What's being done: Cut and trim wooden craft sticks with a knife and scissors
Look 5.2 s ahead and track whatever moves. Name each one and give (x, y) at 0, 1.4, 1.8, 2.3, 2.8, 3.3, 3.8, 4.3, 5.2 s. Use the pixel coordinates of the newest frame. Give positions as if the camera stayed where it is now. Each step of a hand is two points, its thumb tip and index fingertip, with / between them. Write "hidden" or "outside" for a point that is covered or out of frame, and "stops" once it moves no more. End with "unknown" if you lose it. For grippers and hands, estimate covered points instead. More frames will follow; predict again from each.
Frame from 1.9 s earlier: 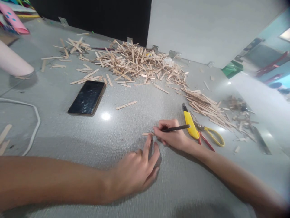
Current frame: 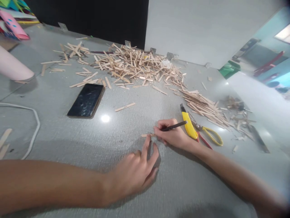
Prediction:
black pen: (171, 127) (172, 127) (172, 127) (172, 127) (150, 91) stops
yellow utility knife: (188, 122) (188, 122) (188, 122) (188, 122) (189, 127) (191, 134) (191, 137) (191, 143) (190, 148)
wooden craft stick: (149, 135) (149, 135) (149, 135) (149, 135) (156, 137) (162, 143) (157, 138) stops
left hand: (153, 166)/(154, 146) (153, 166)/(154, 146) (153, 166)/(154, 147) (153, 166)/(154, 147) (155, 168)/(159, 149) (156, 167)/(162, 144) (155, 167)/(161, 144) (153, 167)/(163, 145) (157, 172)/(163, 147)
right hand: (154, 129)/(164, 136) (155, 131)/(164, 136) (155, 131)/(164, 136) (154, 129)/(165, 135) (181, 113)/(171, 104) (188, 117)/(183, 116) (164, 131)/(163, 136) (162, 136)/(161, 138) (162, 137)/(162, 144)

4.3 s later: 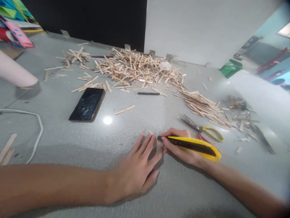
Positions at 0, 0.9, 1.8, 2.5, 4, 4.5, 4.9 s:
yellow utility knife: (191, 146) (190, 151) (193, 159) (191, 152) (191, 154) (190, 153) (191, 158)
left hand: (154, 170)/(164, 148) (158, 175)/(164, 149) (159, 177)/(165, 153) (155, 177)/(165, 151) (154, 176)/(165, 151) (156, 179)/(166, 151) (154, 177)/(167, 148)
right hand: (162, 139)/(161, 140) (162, 140)/(163, 146) (164, 141)/(169, 150) (162, 138)/(166, 146) (162, 140)/(162, 145) (162, 140)/(162, 144) (163, 140)/(163, 147)

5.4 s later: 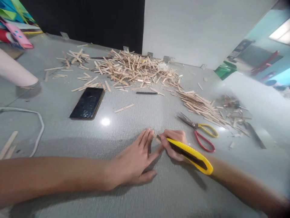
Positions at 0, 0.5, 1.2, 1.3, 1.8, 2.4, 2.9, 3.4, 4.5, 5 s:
yellow utility knife: (188, 154) (187, 149) (185, 150) (185, 151) (187, 151) (185, 148) (185, 147) (185, 146) (186, 150) (188, 146)
right hand: (161, 139)/(166, 146) (161, 136)/(161, 141) (160, 136)/(160, 142) (160, 136)/(160, 142) (161, 137)/(165, 145) (160, 136)/(159, 140) (160, 135)/(159, 139) (159, 135)/(159, 140) (161, 136)/(164, 144) (163, 134)/(169, 143)

